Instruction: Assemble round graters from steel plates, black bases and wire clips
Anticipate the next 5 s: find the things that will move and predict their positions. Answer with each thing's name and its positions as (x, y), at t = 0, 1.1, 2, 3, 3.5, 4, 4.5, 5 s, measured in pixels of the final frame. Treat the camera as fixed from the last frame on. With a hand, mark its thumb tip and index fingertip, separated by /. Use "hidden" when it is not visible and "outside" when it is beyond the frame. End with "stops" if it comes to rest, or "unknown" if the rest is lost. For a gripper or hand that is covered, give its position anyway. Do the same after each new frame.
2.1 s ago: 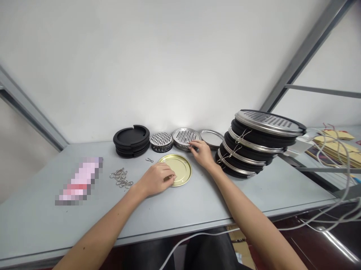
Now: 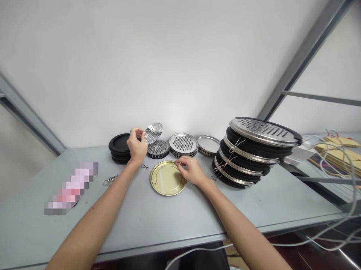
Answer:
perforated steel grater disc: (153, 133) (168, 163) (168, 173) (170, 166) (171, 165) (174, 169) (180, 169) (172, 175)
left hand: (145, 133)/(143, 132) (155, 160)/(152, 156) (154, 157)/(152, 158) (163, 175)/(162, 169) (161, 173)/(163, 175) (168, 180)/(167, 182) (161, 179)/(169, 166) (155, 169)/(157, 160)
right hand: (180, 165)/(175, 166) (180, 160)/(178, 156) (183, 170)/(176, 169) (182, 162)/(180, 159) (183, 161)/(181, 156) (185, 161)/(185, 155) (189, 162)/(185, 156) (184, 169)/(179, 162)

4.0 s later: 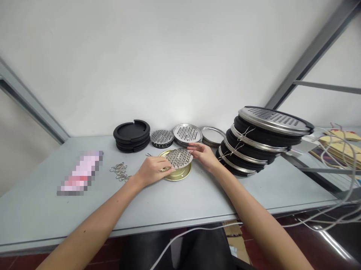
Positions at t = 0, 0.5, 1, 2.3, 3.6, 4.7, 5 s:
gold round metal plate: (174, 165) (174, 166) (167, 167) (170, 163) (174, 167) stops
perforated steel grater disc: (179, 158) (183, 158) (176, 164) (170, 164) (175, 168) (177, 173) (177, 174)
left hand: (173, 168)/(172, 169) (166, 167)/(173, 155) (160, 158)/(161, 149) (159, 154)/(160, 149) (165, 158)/(168, 155) (167, 163)/(167, 160) (166, 165)/(166, 159)
right hand: (189, 151)/(189, 145) (193, 152)/(189, 146) (188, 158)/(183, 152) (182, 165)/(178, 164) (181, 169)/(181, 172) (187, 173)/(186, 176) (186, 173)/(181, 170)

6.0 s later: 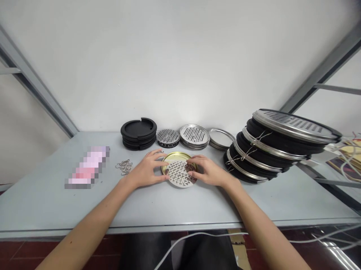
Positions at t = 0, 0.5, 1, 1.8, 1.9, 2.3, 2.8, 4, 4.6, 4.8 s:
left hand: (169, 178)/(170, 166) (171, 181)/(172, 171) (171, 180)/(171, 171) (170, 179)/(170, 173) (170, 179)/(169, 174) (169, 180)/(171, 176) (169, 180)/(171, 176) (169, 177)/(171, 170) stops
right hand: (189, 173)/(186, 163) (189, 172)/(186, 163) (189, 172)/(186, 162) (192, 168)/(189, 158) (195, 167)/(191, 159) (196, 169)/(192, 165) (196, 168)/(191, 165) (194, 168)/(190, 163) (187, 169)/(186, 170) (187, 169)/(186, 170)

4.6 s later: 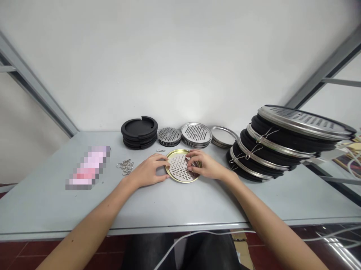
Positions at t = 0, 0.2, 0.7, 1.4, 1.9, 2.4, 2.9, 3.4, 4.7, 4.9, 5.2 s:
perforated steel grater disc: (184, 167) (184, 167) (185, 167) (185, 168) (184, 168) (184, 169) (183, 166) (184, 166) (191, 173) stops
left hand: (169, 175)/(172, 167) (169, 175)/(171, 168) (168, 176)/(171, 169) (169, 176)/(173, 171) (169, 175)/(172, 170) (170, 175)/(172, 170) (170, 175)/(173, 170) (170, 175)/(173, 168) (178, 181)/(179, 179) (180, 184)/(181, 184) (179, 183)/(180, 186)
right hand: (189, 169)/(188, 169) (188, 169)/(188, 170) (190, 167)/(190, 170) (190, 169)/(190, 172) (190, 168)/(189, 172) (191, 170)/(188, 169) (191, 168)/(188, 156) (193, 163)/(190, 163) (199, 168)/(200, 173) (198, 169)/(200, 174) (202, 165)/(195, 157)

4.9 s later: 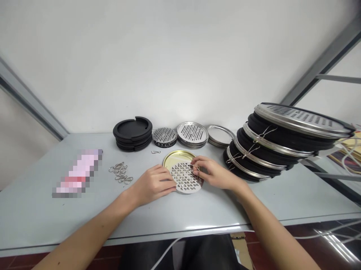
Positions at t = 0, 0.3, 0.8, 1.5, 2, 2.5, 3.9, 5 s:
perforated steel grater disc: (187, 177) (186, 178) (185, 177) (183, 174) (182, 175) (185, 175) (183, 173) (183, 170)
left hand: (175, 187)/(176, 187) (174, 187)/(175, 189) (174, 186)/(175, 188) (171, 182)/(172, 179) (173, 187)/(172, 168) (177, 190)/(175, 172) (176, 186)/(173, 172) (174, 182)/(173, 169)
right hand: (194, 171)/(196, 175) (198, 166)/(191, 158) (199, 167)/(193, 166) (196, 168)/(192, 170) (197, 168)/(192, 169) (199, 167)/(194, 167) (201, 174)/(195, 170) (201, 178)/(193, 164)

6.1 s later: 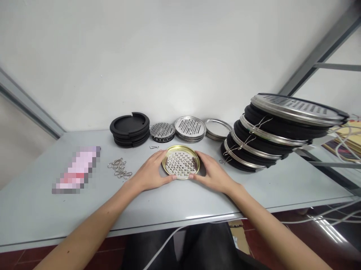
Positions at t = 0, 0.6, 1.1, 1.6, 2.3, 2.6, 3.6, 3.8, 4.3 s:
gold round metal plate: (181, 162) (180, 162) (181, 162) (180, 163) (182, 164) (182, 166) (178, 169) stops
perforated steel grater disc: (181, 164) (181, 164) (181, 165) (181, 165) (183, 166) (183, 168) (178, 172) stops
left hand: (175, 177)/(172, 150) (175, 176)/(169, 149) (176, 175)/(170, 150) (175, 178)/(171, 150) (174, 182)/(172, 152) (174, 184)/(173, 151) (174, 192)/(174, 153) stops
right hand: (189, 176)/(192, 151) (188, 176)/(192, 151) (188, 175)/(190, 152) (189, 155)/(186, 147) (182, 153)/(180, 154) (183, 154)/(181, 156) (180, 158)/(177, 160) stops

